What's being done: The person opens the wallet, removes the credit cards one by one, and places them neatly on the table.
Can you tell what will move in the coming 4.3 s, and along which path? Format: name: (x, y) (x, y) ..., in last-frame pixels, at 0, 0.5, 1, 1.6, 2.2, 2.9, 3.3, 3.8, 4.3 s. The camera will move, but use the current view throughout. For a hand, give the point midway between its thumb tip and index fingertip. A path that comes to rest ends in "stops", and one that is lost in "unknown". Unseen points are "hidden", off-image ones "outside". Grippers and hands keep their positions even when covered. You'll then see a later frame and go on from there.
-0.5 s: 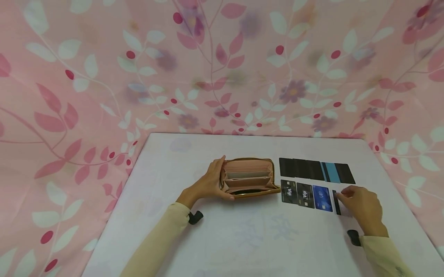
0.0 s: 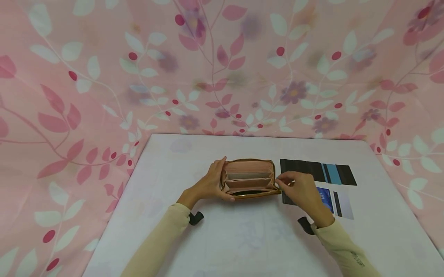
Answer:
black VIP card: (247, 192) (247, 192) (245, 194) (244, 193) (261, 186) (344, 192) (366, 204) (362, 206) hidden
right hand: (276, 182) (251, 195) (252, 194) (251, 193) (272, 188) (353, 193) (376, 206) (372, 210) unknown

